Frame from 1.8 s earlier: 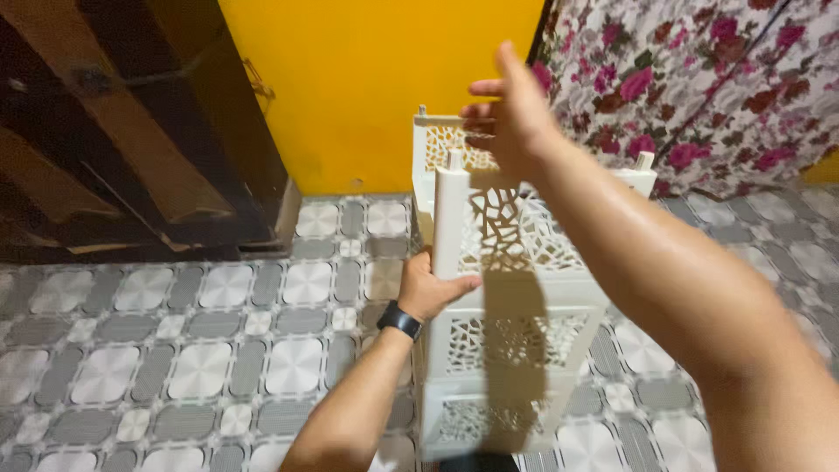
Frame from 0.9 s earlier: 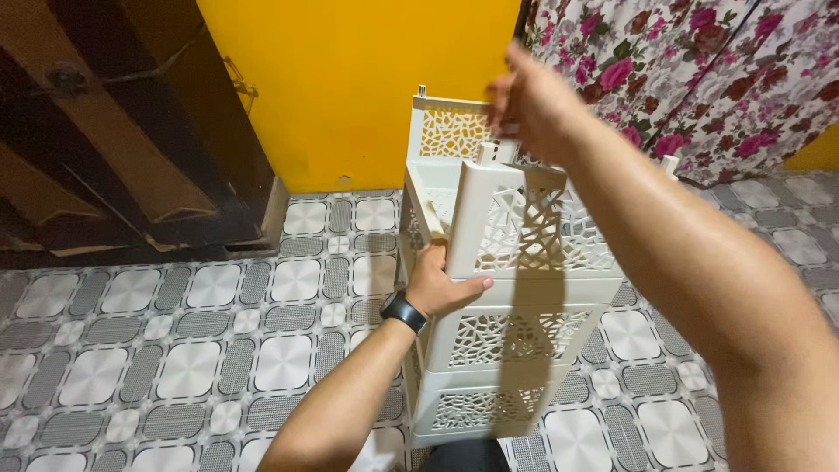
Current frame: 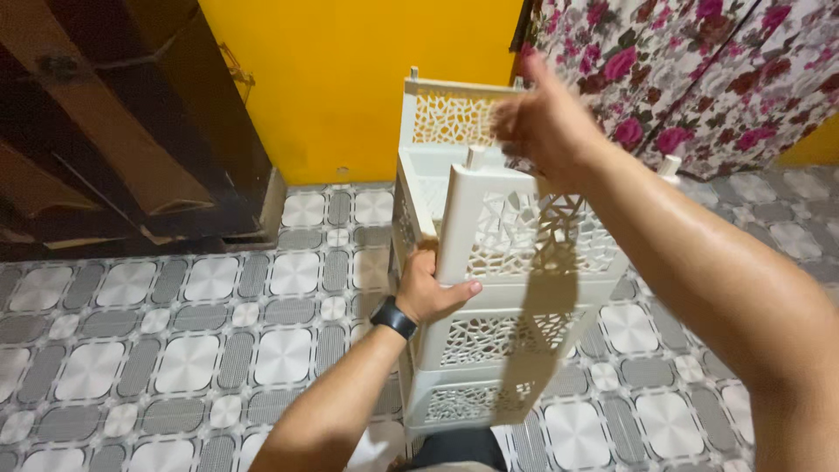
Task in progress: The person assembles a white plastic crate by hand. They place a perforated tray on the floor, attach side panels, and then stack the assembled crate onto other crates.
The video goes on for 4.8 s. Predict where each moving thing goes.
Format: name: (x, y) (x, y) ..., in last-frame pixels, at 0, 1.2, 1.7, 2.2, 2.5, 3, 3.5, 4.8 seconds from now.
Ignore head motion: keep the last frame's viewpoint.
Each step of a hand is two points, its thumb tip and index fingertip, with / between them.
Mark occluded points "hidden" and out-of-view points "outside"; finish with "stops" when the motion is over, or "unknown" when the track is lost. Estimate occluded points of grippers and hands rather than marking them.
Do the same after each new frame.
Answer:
white plastic stacked crate rack with lattice side panels: (498, 269) (438, 261) (421, 236) (415, 241) (414, 244) (413, 238) (411, 246) (411, 229)
left hand: (477, 286)/(460, 275) (373, 301)/(392, 282) (375, 316)/(386, 313) (368, 313)/(375, 312) (373, 310)/(377, 311) (420, 291)/(405, 292) (441, 301)/(427, 300) (417, 298)/(409, 291)
right hand: (570, 50)/(524, 92) (529, 269)/(510, 266) (506, 271)/(490, 269) (501, 279)/(485, 283) (489, 295)/(485, 294) (482, 283)/(476, 301) (482, 305)/(479, 312) (455, 270)/(478, 246)

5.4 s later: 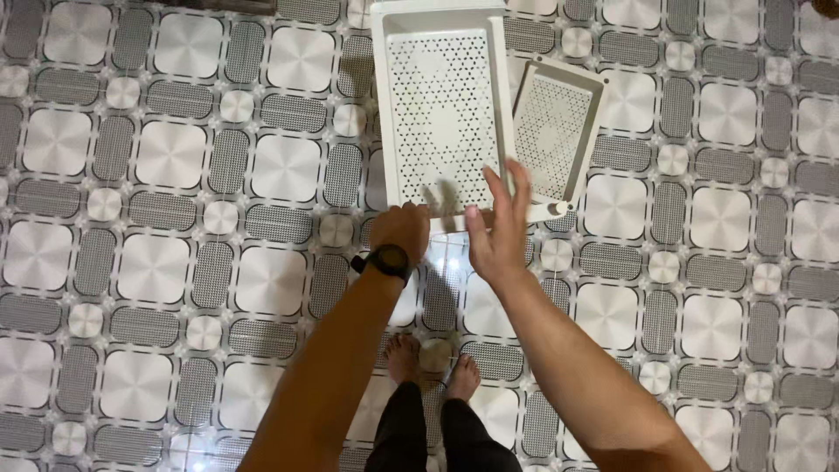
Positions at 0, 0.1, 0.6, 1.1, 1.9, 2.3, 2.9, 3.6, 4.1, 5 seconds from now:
left hand: (420, 221)/(416, 219) (420, 222)/(419, 218) (418, 222)/(416, 217) (416, 222)/(418, 214) (430, 236)/(422, 229) (425, 231)/(423, 228) (418, 236)/(423, 216) (422, 233)/(425, 222) (427, 237)/(428, 224) (426, 221)/(422, 216)
right hand: (473, 208)/(488, 170) (467, 193)/(466, 153) (519, 174)/(521, 124) (525, 187)/(544, 139) (448, 214)/(472, 149) (447, 218)/(471, 155) (513, 192)/(535, 135) (496, 195)/(523, 139) (465, 203)/(488, 143) (431, 204)/(449, 140)

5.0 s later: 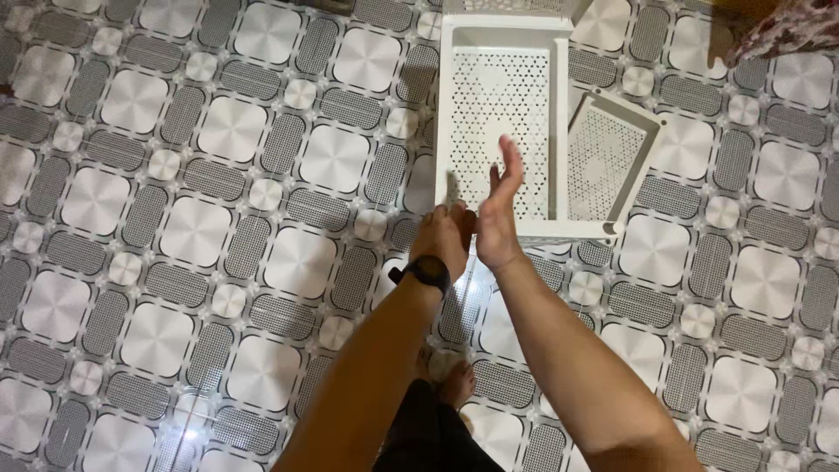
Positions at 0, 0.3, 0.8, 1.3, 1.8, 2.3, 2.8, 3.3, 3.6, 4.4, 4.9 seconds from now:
left hand: (467, 221)/(463, 217) (461, 236)/(466, 223) (460, 230)/(461, 221) (461, 243)/(460, 224) (461, 245)/(465, 223) (475, 243)/(484, 213) (469, 237)/(491, 205) (469, 246)/(491, 215) (474, 248)/(497, 214) (467, 247)/(492, 219) (462, 241)/(494, 208)
right hand: (484, 201)/(506, 143) (550, 186)/(568, 136) (578, 186)/(594, 142) (535, 192)/(557, 142) (495, 194)/(511, 142) (540, 181)/(551, 138) (587, 194)/(586, 136) (564, 184)/(563, 138) (559, 199)/(563, 148) (567, 198)/(552, 151) (556, 203)/(551, 155)

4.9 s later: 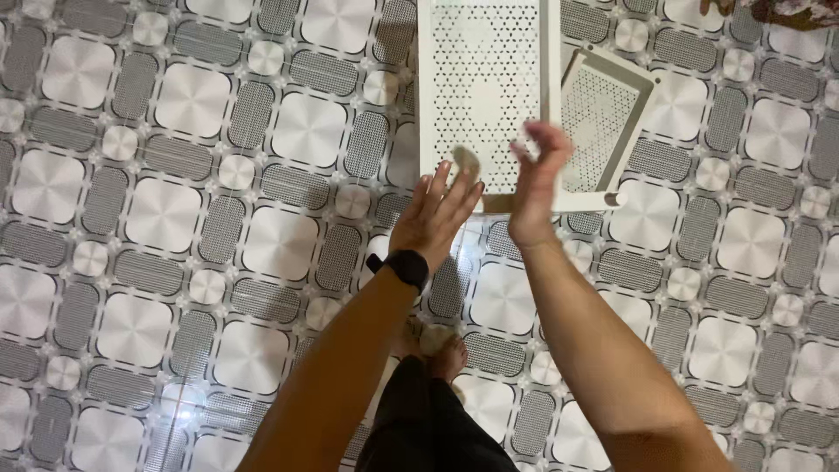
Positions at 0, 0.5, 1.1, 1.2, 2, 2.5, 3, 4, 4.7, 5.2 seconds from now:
white plastic stacked crate rack with lattice side panels: (488, 94) (483, 92) (483, 95) (480, 93) (488, 102) (490, 107) (475, 90) (403, 97) stops
white perforated plastic tray: (599, 126) (599, 126) (599, 126) (599, 126) (599, 126) (599, 126) (599, 126) (599, 126) (631, 119) (653, 112)
left hand: (447, 217)/(478, 183) (452, 213)/(480, 180) (454, 221)/(480, 188) (454, 220)/(482, 189) (432, 236)/(432, 220) (443, 239)/(438, 214) (410, 213)/(386, 181) (531, 248)/(518, 206) (551, 251)/(537, 215) (570, 149)/(539, 101)
right hand: (543, 175)/(538, 124) (582, 187)/(581, 134) (572, 155)/(562, 122) (573, 163)/(563, 116) (503, 191)/(494, 137) (645, 229)/(663, 218) (578, 202)/(550, 199) (561, 225)/(555, 237) (592, 205)/(582, 207) (674, 195)/(663, 202)

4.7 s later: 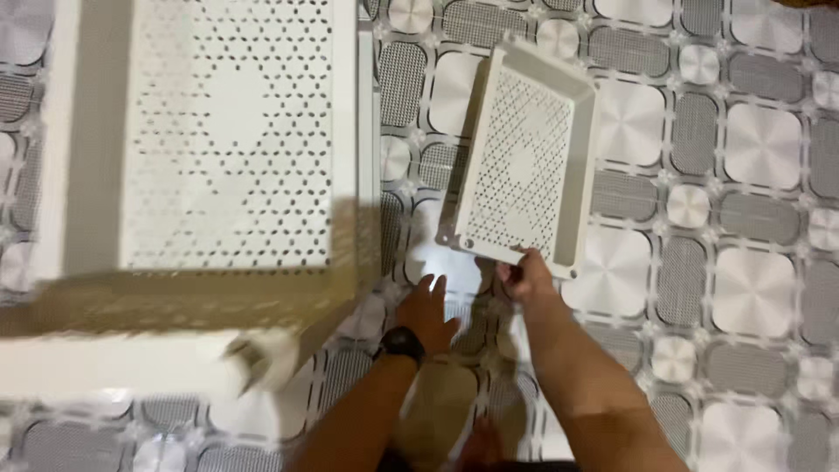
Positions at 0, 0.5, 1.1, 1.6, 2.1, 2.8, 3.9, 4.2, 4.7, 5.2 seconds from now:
white perforated plastic tray: (524, 163) (482, 180) (360, 191) (212, 118) (240, 143) (277, 116) (275, 126) (273, 127) (259, 135) (255, 146)
left hand: (455, 322)/(439, 277) (424, 218)/(367, 164) (199, 263)/(182, 237) (268, 276)/(248, 266) (269, 274)/(245, 273) (279, 242)/(273, 245) (273, 233)/(268, 239) (263, 234)/(267, 245) (252, 251)/(261, 262) (253, 263)/(262, 267)
right hand: (522, 248)/(512, 251) (594, 245)/(587, 251) (592, 1)/outside (392, 260)/(434, 254) (411, 274)/(407, 284) (434, 250)/(423, 262) (422, 249)/(419, 269) (429, 245)/(433, 265) (433, 259)/(435, 270) (433, 271)/(427, 280)

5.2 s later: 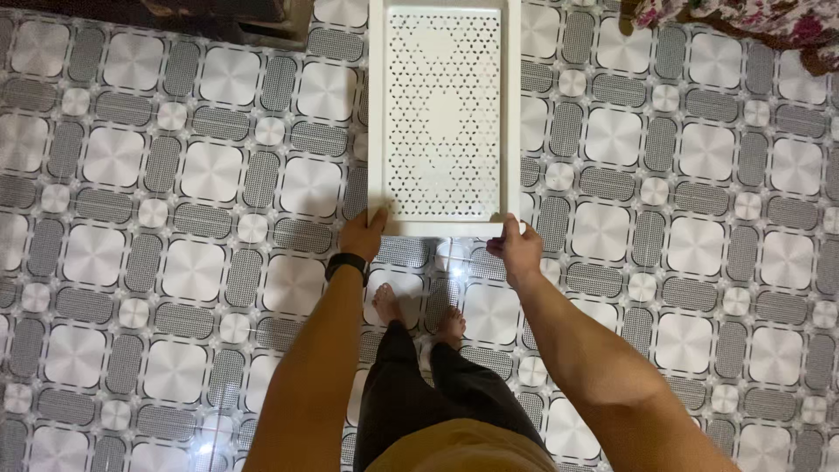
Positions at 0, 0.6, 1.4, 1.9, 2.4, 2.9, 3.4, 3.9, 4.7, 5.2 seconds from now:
white plastic stacked crate rack with lattice side panels: hidden hidden (440, 151) (436, 150) (432, 150) (434, 144) (437, 126) (417, 129) (392, 141) (369, 134)
white perforated plastic tray: (444, 113) (448, 115) (440, 114) (436, 113) (433, 112) (433, 105) (441, 109) (420, 118) (393, 116) (368, 124)
left hand: (386, 206)/(381, 215) (388, 206)/(381, 215) (375, 205)/(372, 219) (368, 203)/(367, 216) (367, 199)/(365, 210) (371, 201)/(365, 209) (382, 205)/(355, 202) (365, 219)/(334, 207) (417, 147)/(390, 109) (452, 245)/(447, 213)
right hand: (510, 215)/(502, 225) (512, 215)/(504, 231) (512, 211)/(510, 221) (511, 211)/(506, 222) (509, 206)/(504, 214) (509, 206)/(510, 207) (474, 230)/(485, 222) (504, 181)/(522, 183) (499, 194)/(507, 212) (515, 173)/(517, 172)

